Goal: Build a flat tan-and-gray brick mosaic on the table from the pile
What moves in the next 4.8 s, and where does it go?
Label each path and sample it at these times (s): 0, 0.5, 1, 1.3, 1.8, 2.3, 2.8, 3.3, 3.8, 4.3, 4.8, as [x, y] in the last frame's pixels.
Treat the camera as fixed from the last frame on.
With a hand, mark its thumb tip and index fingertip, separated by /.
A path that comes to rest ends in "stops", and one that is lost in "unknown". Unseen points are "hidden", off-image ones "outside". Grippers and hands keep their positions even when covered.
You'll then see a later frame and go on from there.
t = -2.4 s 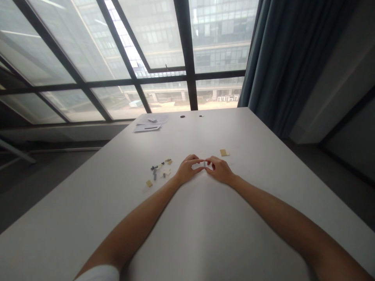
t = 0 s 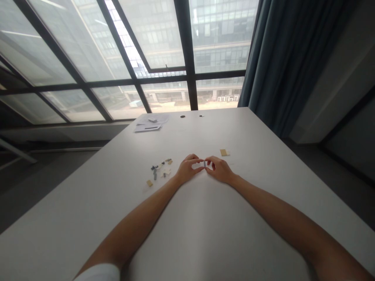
thin gray brick: [204, 164] [216, 151] [232, 151] [231, 152] stops
right hand: [207, 168]/[205, 163] [217, 154]/[216, 149] [234, 152]/[232, 149] [233, 153]/[232, 150] [235, 151]/[233, 150] [233, 151]/[231, 152] [232, 152]/[230, 152] [232, 152]/[231, 152] [232, 152]/[230, 152] [232, 152]/[231, 152] [241, 148]/[239, 147]

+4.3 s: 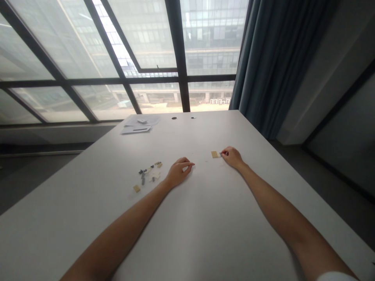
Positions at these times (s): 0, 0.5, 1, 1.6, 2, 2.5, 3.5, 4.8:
left hand: [191, 166]/[196, 165] [191, 167]/[195, 167] [193, 169]/[195, 170] [192, 171]/[196, 171] [193, 171]/[196, 171] [193, 171]/[196, 171] [147, 171]/[142, 173] [143, 173]/[141, 170]
right hand: [223, 154]/[222, 155] [232, 150]/[229, 149] stops

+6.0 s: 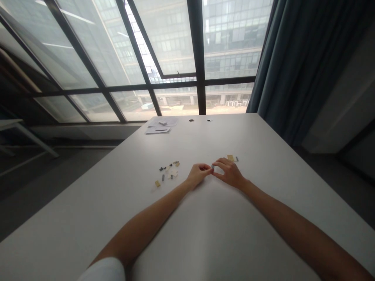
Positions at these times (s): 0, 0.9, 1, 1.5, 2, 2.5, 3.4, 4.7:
gray brick: [213, 169] [214, 168] [214, 169] [213, 169] [213, 169] [227, 154] [242, 148] [238, 157]
right hand: [213, 172]/[211, 167] [214, 172]/[212, 165] [214, 172]/[211, 166] [215, 172]/[213, 166] [215, 172]/[213, 167] [228, 157]/[228, 153] [243, 151]/[243, 147] [240, 159]/[239, 155]

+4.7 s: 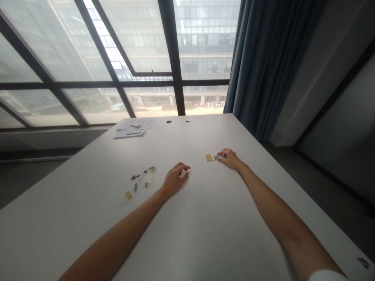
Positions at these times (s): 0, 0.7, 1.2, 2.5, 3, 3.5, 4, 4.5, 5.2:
right hand: [218, 159]/[217, 155] [219, 156]/[219, 156] [219, 156]/[219, 156] [220, 147]/[217, 145] [193, 174]/[196, 178] [193, 177]/[194, 179] stops

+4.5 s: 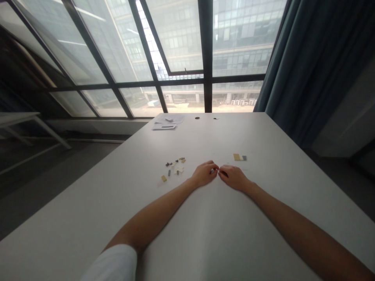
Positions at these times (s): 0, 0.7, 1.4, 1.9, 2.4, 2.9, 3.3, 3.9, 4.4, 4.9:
cream-white brick: hidden hidden hidden hidden [187, 161] [210, 175] [211, 174] [216, 172] stops
left hand: [216, 171]/[220, 170] [211, 172]/[213, 170] [174, 173]/[175, 169] [174, 177]/[175, 172] [185, 167]/[187, 162] [209, 181]/[210, 174] [211, 178]/[211, 173] [216, 177]/[216, 170] [215, 176]/[215, 169] [213, 178]/[213, 171]

